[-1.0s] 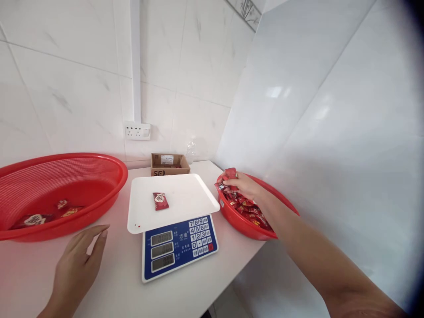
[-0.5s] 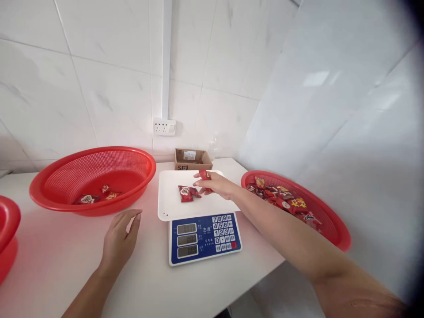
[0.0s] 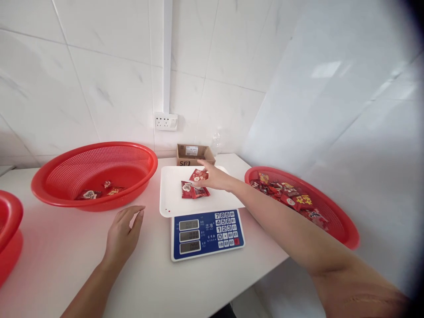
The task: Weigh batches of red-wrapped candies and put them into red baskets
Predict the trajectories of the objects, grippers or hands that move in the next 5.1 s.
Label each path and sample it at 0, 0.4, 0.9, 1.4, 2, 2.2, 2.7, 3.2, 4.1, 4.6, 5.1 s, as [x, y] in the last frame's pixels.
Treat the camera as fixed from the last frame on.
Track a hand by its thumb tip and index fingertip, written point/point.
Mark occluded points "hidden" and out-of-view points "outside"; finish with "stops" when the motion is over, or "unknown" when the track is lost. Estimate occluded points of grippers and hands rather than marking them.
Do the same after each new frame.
red candy packet with dark center: [201, 192] [203, 198] [208, 202] stops
large red packet with yellow characters: [303, 201] [303, 201] [295, 190] [288, 183] [208, 187] stops
right hand: [194, 185]/[196, 162] [202, 202]/[196, 196] unknown

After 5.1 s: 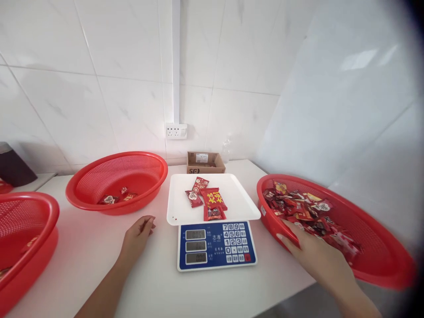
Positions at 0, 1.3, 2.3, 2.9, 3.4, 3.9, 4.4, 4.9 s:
small red cartoon candy: hidden hidden hidden hidden [270, 172] [246, 168] [242, 172] [230, 185]
right hand: [284, 231]/[283, 218] [229, 201]/[223, 191] [290, 216]/[289, 211] [289, 213]/[288, 211] [275, 174]/[271, 167] [247, 167]/[247, 155] [240, 174]/[242, 167] [230, 185]/[222, 182]

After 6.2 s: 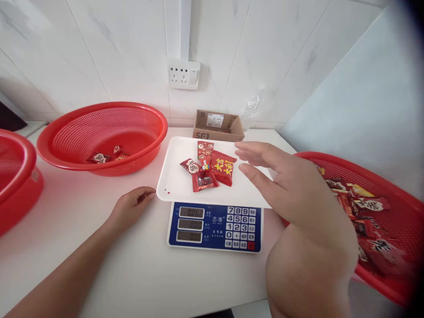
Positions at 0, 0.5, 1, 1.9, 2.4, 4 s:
red candy packet with dark center: [205, 181] [205, 181] [203, 181] [233, 160] [211, 193] [211, 193]
left hand: [154, 194]/[156, 193] [154, 194]/[156, 193] [154, 195]/[156, 193] [155, 195]/[156, 194] [154, 194]/[156, 193] [72, 140]/[42, 117]
right hand: [245, 165]/[234, 144] [231, 171]/[217, 156] [213, 186]/[196, 177] [234, 168]/[223, 149] [215, 176]/[200, 163] [404, 125]/[395, 116]

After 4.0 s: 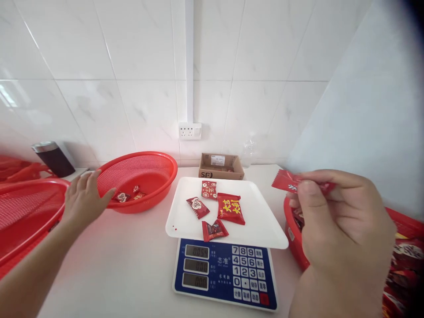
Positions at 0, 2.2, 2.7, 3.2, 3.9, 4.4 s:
small red cartoon candy: [295, 183] [291, 184] [281, 186] [290, 185] [310, 187] [316, 188]
left hand: [113, 185]/[99, 170] [97, 207]/[110, 209] [180, 213]/[199, 204] [162, 177]/[164, 166] [179, 173]/[187, 173] unknown
right hand: [300, 182]/[301, 176] [291, 186]/[287, 174] [281, 186]/[277, 177] [292, 183]/[286, 175] [310, 186]/[304, 176] [311, 187]/[306, 175]

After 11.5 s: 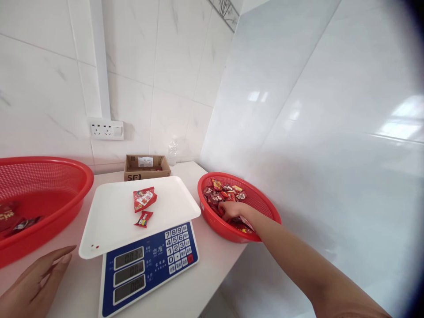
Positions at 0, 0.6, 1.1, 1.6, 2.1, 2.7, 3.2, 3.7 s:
small narrow red candy: hidden [228, 194] [197, 190] [167, 193] [160, 211] stops
small bright red candy packet: hidden hidden [204, 203] [173, 213] [177, 225] hidden hidden hidden
right hand: [225, 223]/[222, 215] [224, 201]/[227, 199] [191, 193]/[196, 190] [156, 204]/[161, 198] [162, 214]/[158, 210] unknown

